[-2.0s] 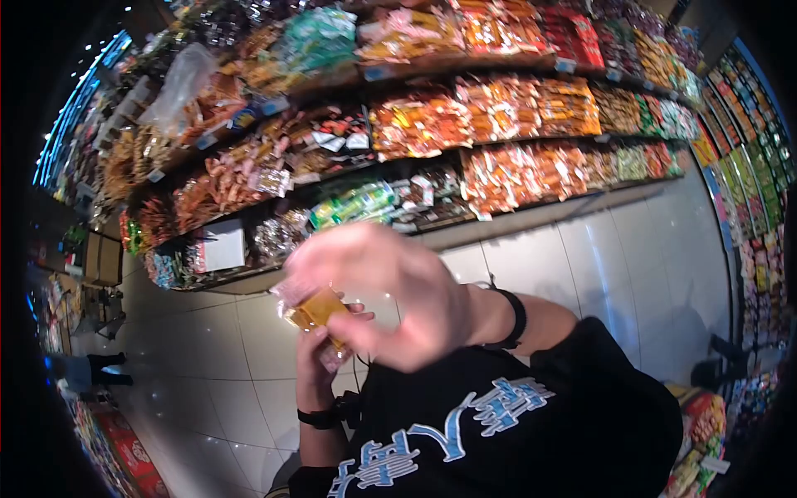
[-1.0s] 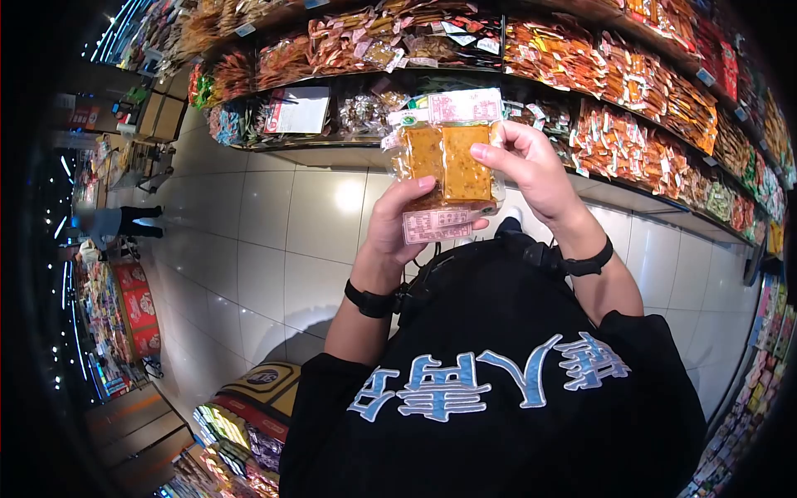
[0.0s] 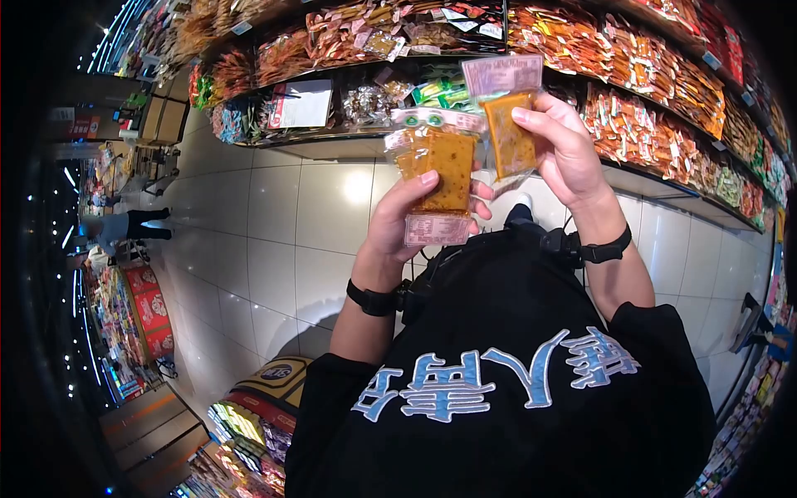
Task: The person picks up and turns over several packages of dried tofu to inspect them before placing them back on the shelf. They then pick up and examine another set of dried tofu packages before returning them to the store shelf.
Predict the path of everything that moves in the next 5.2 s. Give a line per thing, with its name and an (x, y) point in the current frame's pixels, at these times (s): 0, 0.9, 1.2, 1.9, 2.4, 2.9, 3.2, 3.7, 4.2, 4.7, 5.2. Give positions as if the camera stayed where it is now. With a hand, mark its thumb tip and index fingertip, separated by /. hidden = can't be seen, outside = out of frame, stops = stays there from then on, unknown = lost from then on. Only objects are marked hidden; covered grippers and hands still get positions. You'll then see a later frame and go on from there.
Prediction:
bunch of dried tofu packets with pink labels: (458, 162) (453, 179) (453, 170) (454, 178) (457, 173) (485, 144) (516, 133) (465, 162) (506, 140) (545, 134) (509, 145)
left hand: (429, 170)/(474, 163) (414, 175)/(432, 149) (408, 169)/(435, 148) (422, 170)/(445, 147) (437, 177)/(447, 148) (403, 167)/(439, 153) (412, 171)/(448, 157) (448, 206)/(466, 193) (408, 172)/(411, 141) (417, 154)/(426, 131) (424, 144)/(442, 125)
right hand: (519, 115)/(500, 97) (497, 158)/(486, 141) (490, 158)/(479, 143) (517, 126)/(507, 103) (480, 162)/(470, 128) (513, 125)/(505, 101) (527, 122)/(513, 99) (476, 160)/(464, 118) (517, 130)/(500, 113) (552, 122)/(535, 104) (516, 130)/(498, 111)

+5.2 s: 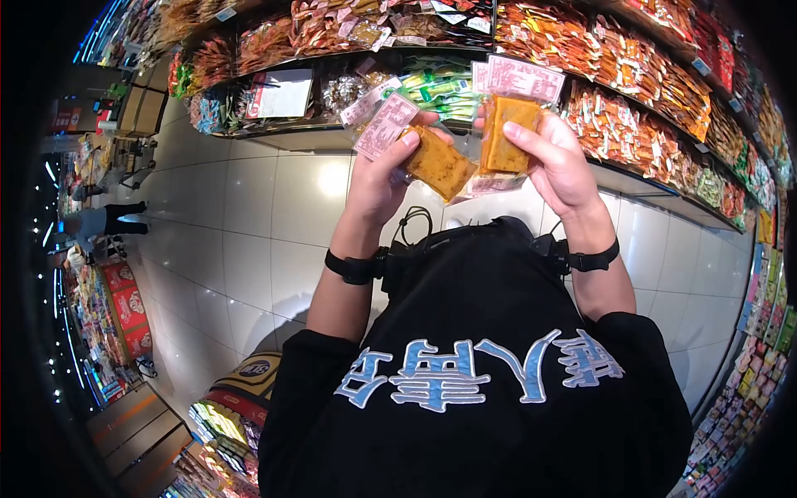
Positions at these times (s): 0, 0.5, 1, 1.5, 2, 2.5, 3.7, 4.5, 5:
bunch of dried tofu packets with pink labels: (501, 139) (469, 164) (528, 124) (504, 128) (574, 83) (612, 45) outside (459, 11) (543, 34)
left hand: (413, 134)/(432, 116) (373, 116)/(418, 116) (361, 119)/(455, 136) (473, 138)/(495, 152) (499, 91)/(505, 85) (540, 31)/(537, 28) outside outside outside
right hand: (509, 124)/(490, 104) (482, 170)/(474, 131) (540, 126)/(530, 90) (519, 115)/(502, 92) (591, 77)/(577, 60) (631, 33)/(605, 22) outside outside (545, 24)/(544, 14)

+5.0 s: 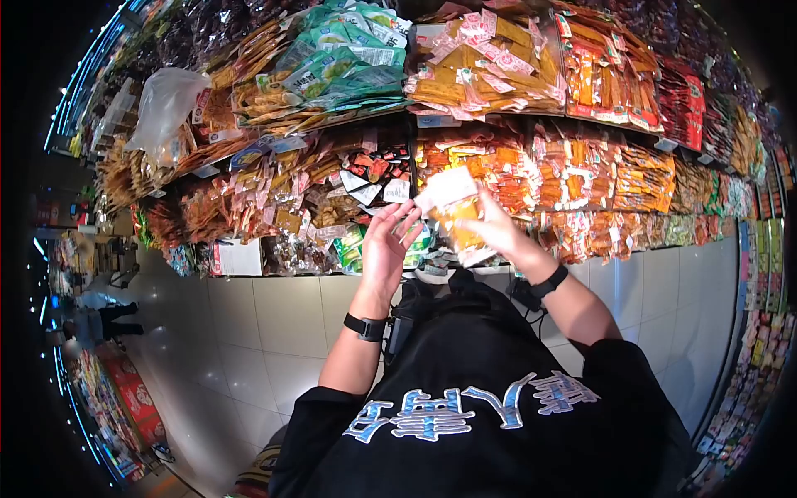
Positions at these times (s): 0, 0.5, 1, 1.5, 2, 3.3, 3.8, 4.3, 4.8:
bunch of dried tofu packets with pink labels: (461, 219) (455, 148) (456, 157) (456, 157) (456, 157) (456, 157) (456, 157) hidden hidden
bunch of dried tofu packets with pink labels: hidden hidden hidden (512, 33) (488, 33) (518, 23) (489, 34) (494, 215) (507, 205)
left hand: (391, 214)/(399, 206) (390, 259)/(395, 250) (412, 227)/(420, 222) (390, 206)/(400, 201) (360, 206)/(372, 200) (364, 219)/(376, 214) (407, 205)/(431, 217) (463, 204)/(520, 201) (505, 215)/(511, 186)
right hand: (458, 221)/(461, 190) (467, 156)/(468, 135) (507, 157)/(501, 147) (500, 49)/(509, 25) (475, 36)/(499, 13) (515, 18)/(520, 6) (525, 28)/(507, 17) (498, 187)/(469, 153) (505, 183)/(503, 140)

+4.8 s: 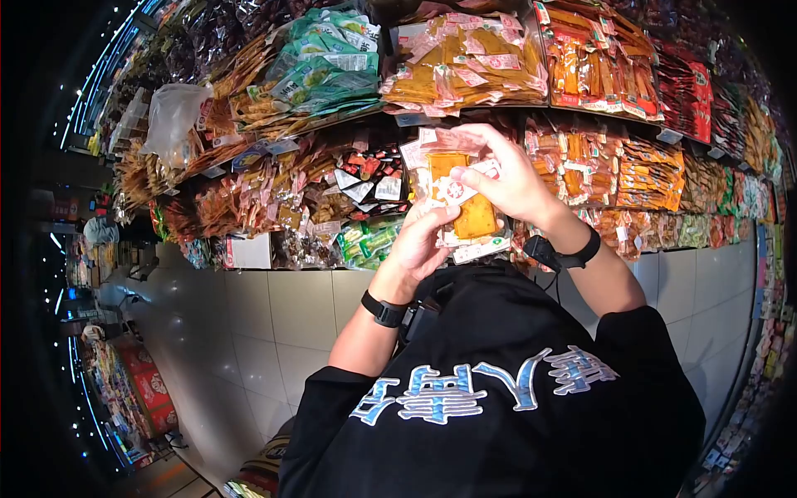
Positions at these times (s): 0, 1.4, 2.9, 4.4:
bunch of dried tofu packets with pink labels: (461, 199) (465, 190) (491, 189) (495, 186)
left hand: (457, 208)/(469, 180) (451, 196)/(466, 180) (461, 225)/(489, 192) (492, 245)/(497, 193)
right hand: (459, 177)/(458, 133) (471, 236)/(486, 172) (519, 165)/(508, 147) (528, 144)/(524, 129)

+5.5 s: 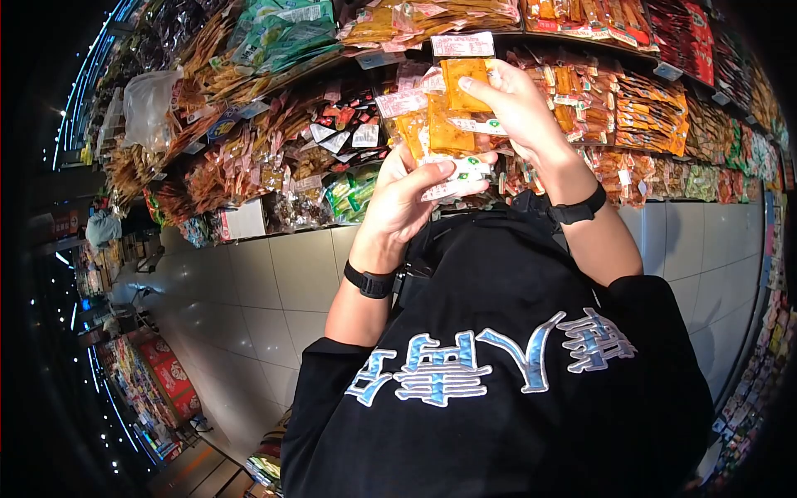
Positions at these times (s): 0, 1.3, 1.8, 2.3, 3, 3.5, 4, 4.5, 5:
bunch of dried tofu packets with pink labels: (448, 115) (435, 110) (439, 107) (452, 107) (524, 70) (438, 159) (416, 97) (399, 102) (397, 106)
left hand: (452, 160)/(464, 124) (421, 156)/(429, 110) (363, 128)/(431, 108) (407, 136)/(442, 117) (378, 127)/(449, 123) (399, 145)/(426, 172) (382, 195)/(383, 208) (338, 192)/(341, 199) (321, 188)/(325, 191)
right hand: (463, 81)/(456, 68) (482, 79)/(471, 58) (501, 74)/(485, 51) (502, 70)/(488, 53) (541, 60)/(530, 36) (431, 158)/(430, 120) (405, 99)/(423, 75) (380, 107)/(383, 75) outside

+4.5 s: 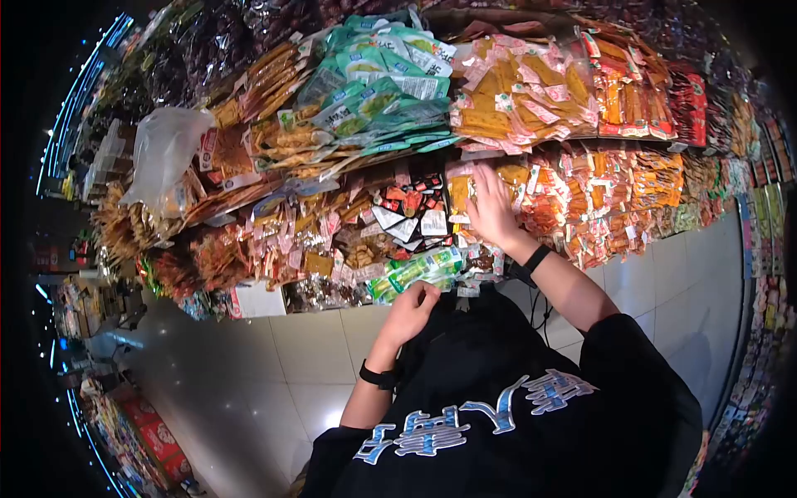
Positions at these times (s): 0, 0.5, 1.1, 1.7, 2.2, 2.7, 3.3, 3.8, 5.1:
bunch of dried tofu packets with pink labels: hidden (543, 76) (510, 69) (511, 64) (517, 56) (536, 49) (575, 62) (579, 228) (593, 278)
left hand: (437, 290)/(433, 295) (417, 286)/(414, 287) (397, 289)/(397, 290) (388, 295)/(389, 294) (382, 293)/(383, 292) (398, 284)/(395, 285) (439, 283)/(434, 278) (553, 251)/(567, 205) (609, 285)/(590, 258)
right hand: (470, 200)/(478, 168) (545, 84)/(554, 69) (496, 82)/(527, 54) (501, 80)/(524, 54) (519, 68)/(528, 51) (535, 44)/(558, 35) (595, 60)/(592, 46) (615, 232)/(607, 186) (618, 304)/(628, 258)

